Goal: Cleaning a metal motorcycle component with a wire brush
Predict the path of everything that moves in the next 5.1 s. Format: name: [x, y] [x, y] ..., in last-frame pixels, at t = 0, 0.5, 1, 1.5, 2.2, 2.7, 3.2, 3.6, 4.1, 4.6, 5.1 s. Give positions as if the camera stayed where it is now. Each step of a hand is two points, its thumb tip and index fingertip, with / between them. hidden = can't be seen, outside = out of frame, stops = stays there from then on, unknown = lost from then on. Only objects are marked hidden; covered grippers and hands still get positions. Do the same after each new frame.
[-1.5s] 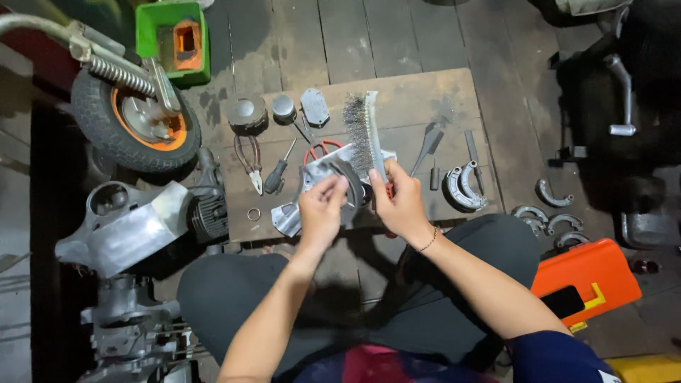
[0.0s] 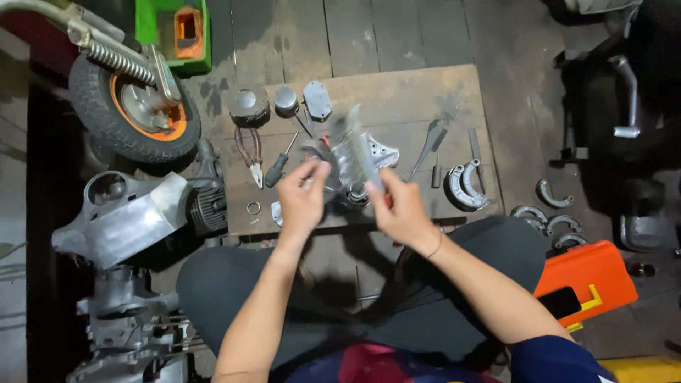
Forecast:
wire brush with red and grey handle: [365, 165] [364, 166] [369, 160] [366, 160] [377, 155] [376, 156] [367, 162] [351, 181] [364, 163] [349, 183] [347, 184]
curved metal brake shoe: [330, 163] [330, 166] [340, 168] [341, 171] [352, 177] [296, 156] [325, 165] [311, 167] [336, 175] [312, 170] [311, 174]
left hand: [327, 165]/[327, 162] [330, 168]/[330, 165] [339, 171]/[339, 169] [339, 174]/[338, 170] [350, 183]/[349, 179] [272, 151]/[280, 150] [315, 157]/[316, 161] [298, 150]/[305, 158] [325, 163]/[327, 173] [296, 155]/[302, 164] [289, 161]/[299, 172]
right hand: [369, 187]/[378, 198] [367, 187]/[375, 198] [371, 182]/[379, 193] [370, 183]/[376, 192] [379, 178]/[385, 188] [377, 177]/[380, 193] [370, 184]/[366, 195] [359, 196]/[362, 205] [368, 183]/[367, 196] [351, 199]/[356, 207] [352, 202]/[348, 213]

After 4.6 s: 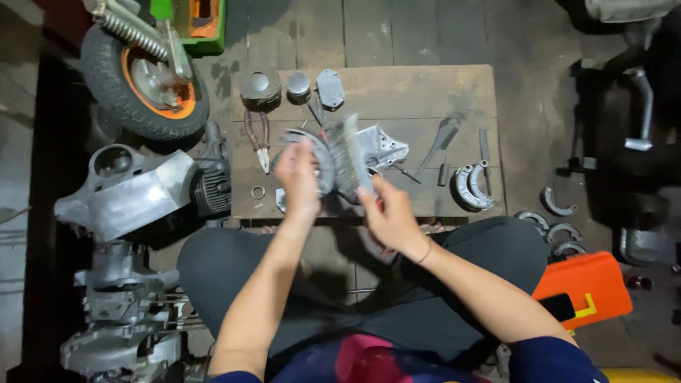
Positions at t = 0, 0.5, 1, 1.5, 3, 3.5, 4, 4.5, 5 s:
wire brush with red and grey handle: [359, 172] [358, 172] [373, 163] [359, 178] [382, 151] [360, 177] [372, 162] [381, 161] [360, 180]
curved metal brake shoe: [322, 156] [321, 160] [340, 165] [322, 157] [354, 170] [324, 160] [342, 167] [349, 165] [325, 155]
left hand: [307, 140]/[313, 150] [300, 146]/[309, 158] [329, 149]/[333, 158] [305, 145]/[312, 154] [347, 158]/[348, 166] [308, 146]/[316, 153] [330, 155]/[336, 163] [343, 155]/[345, 161] [314, 143]/[320, 150]
right hand: [360, 188]/[364, 197] [361, 191]/[356, 202] [373, 181]/[367, 188] [364, 193]/[363, 203] [380, 168]/[377, 181] [361, 196]/[365, 203] [374, 177]/[369, 187] [381, 177]/[372, 178] [363, 195]/[363, 205]

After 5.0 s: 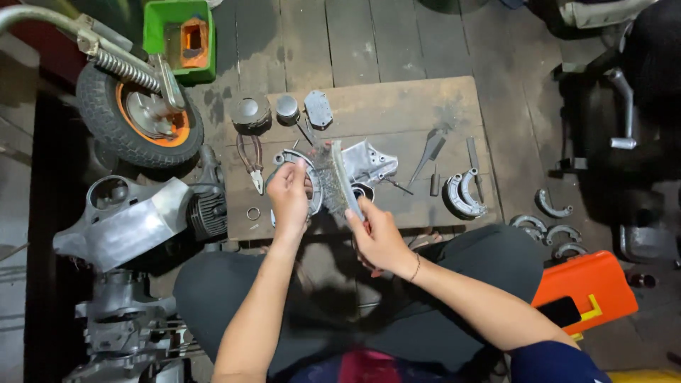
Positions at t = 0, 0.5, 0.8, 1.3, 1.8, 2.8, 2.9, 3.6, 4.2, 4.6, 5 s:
wire brush with red and grey handle: [348, 197] [374, 164] [353, 187] [369, 168] [356, 184] [359, 174] [359, 174] [362, 175] [363, 175] [359, 182] [370, 175]
curved metal brake shoe: [313, 174] [352, 193] [320, 180] [345, 190] [323, 179] [333, 185] [334, 184] [338, 188] [338, 189] [329, 188] [345, 194]
left hand: [301, 164]/[308, 170] [348, 192]/[347, 189] [311, 169]/[315, 176] [337, 179]/[339, 189] [311, 170]/[316, 176] [326, 180]/[329, 182] [325, 177]/[328, 180] [329, 183]/[333, 184] [331, 181]/[336, 190] [319, 177]/[325, 184] [337, 184]/[339, 191]
right hand: [351, 212]/[353, 221] [375, 181]/[370, 192] [357, 204]/[355, 213] [370, 185]/[365, 193] [358, 201]/[358, 210] [360, 193]/[359, 204] [357, 197]/[357, 206] [363, 192]/[363, 198] [364, 190]/[359, 199] [359, 198]/[355, 210] [368, 188]/[364, 203]

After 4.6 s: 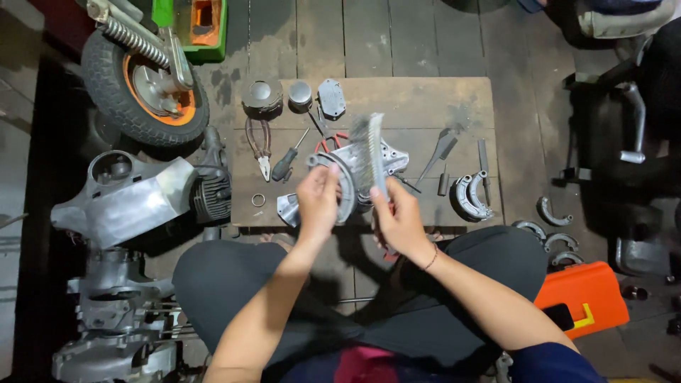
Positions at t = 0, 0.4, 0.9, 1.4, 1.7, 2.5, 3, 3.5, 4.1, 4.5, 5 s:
wire brush with red and grey handle: [377, 174] [389, 168] [424, 145] [407, 153] [408, 153] [382, 169] [361, 180] [370, 177] [371, 178] [353, 192] [373, 171]
curved metal brake shoe: [344, 179] [359, 186] [359, 179] [351, 176] [354, 177] [313, 163] [325, 169] [337, 169] [335, 179] [314, 167] [338, 177]
left hand: [334, 167]/[340, 175] [352, 175]/[353, 182] [353, 173]/[353, 178] [342, 166]/[345, 174] [345, 167]/[349, 173] [293, 149]/[300, 161] [311, 158]/[311, 161] [326, 157]/[328, 163] [319, 168]/[324, 177] [297, 154]/[302, 164] [328, 162]/[334, 173]
right hand: [375, 191]/[370, 203] [386, 182]/[380, 197] [418, 160]/[410, 171] [404, 170]/[397, 183] [405, 168]/[399, 183] [382, 185]/[377, 196] [366, 201]/[361, 207] [373, 199]/[372, 210] [368, 197]/[363, 206] [355, 211]/[351, 219] [372, 190]/[366, 199]

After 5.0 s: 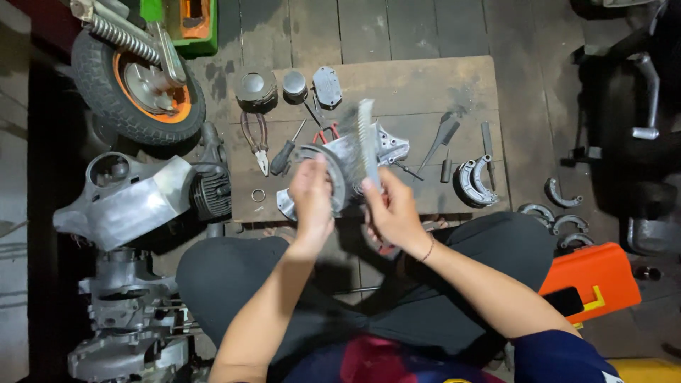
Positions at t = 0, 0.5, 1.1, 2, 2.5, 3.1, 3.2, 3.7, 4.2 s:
wire brush with red and grey handle: [369, 163] [410, 137] [406, 143] [352, 177] [360, 164] [362, 160] [356, 168] [361, 162] [355, 176]
curved metal brake shoe: [334, 170] [360, 173] [338, 156] [320, 158] [338, 172] [339, 171] [327, 162] [340, 170] [316, 156]
left hand: [323, 155]/[329, 166] [354, 159]/[357, 163] [333, 154]/[331, 148] [282, 147]/[296, 142] [300, 151]/[319, 155] [307, 148]/[331, 156] [292, 150]/[316, 155] [310, 145]/[336, 161] [274, 139]/[307, 148]
right hand: [368, 182]/[363, 191] [402, 155]/[398, 171] [402, 159]/[396, 172] [359, 197]/[366, 205] [365, 186]/[372, 197] [364, 179]/[374, 193] [360, 187]/[368, 199] [362, 181]/[371, 193] [361, 192]/[369, 202]

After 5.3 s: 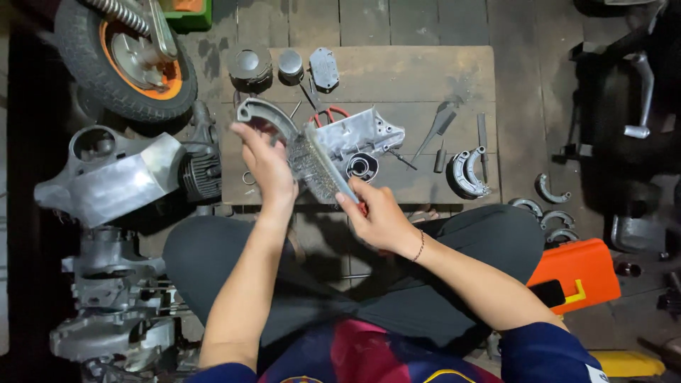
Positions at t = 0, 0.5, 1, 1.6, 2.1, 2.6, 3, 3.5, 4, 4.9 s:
wire brush with red and grey handle: [335, 179] [354, 155] [356, 152] [364, 147] [369, 142] [414, 116] [384, 129] [408, 120] [364, 147] [360, 149]
curved metal brake shoe: [283, 123] [323, 148] [330, 150] [341, 162] [339, 156] [352, 157] [352, 159] [337, 147] [331, 150] [301, 135]
left hand: [238, 127]/[250, 122] [280, 131]/[316, 146] [291, 128]/[323, 146] [308, 138]/[332, 154] [309, 131]/[335, 152] [324, 136]/[343, 156] [324, 138]/[343, 155] [288, 135]/[317, 138] [300, 129]/[328, 141] [256, 124]/[287, 114]
right hand: [342, 198]/[351, 206] [360, 174]/[368, 187] [360, 174]/[369, 186] [369, 166]/[375, 180] [370, 161]/[374, 175] [407, 136]/[405, 150] [380, 149]/[382, 164] [399, 138]/[396, 158] [365, 165]/[371, 179] [362, 170]/[367, 180]

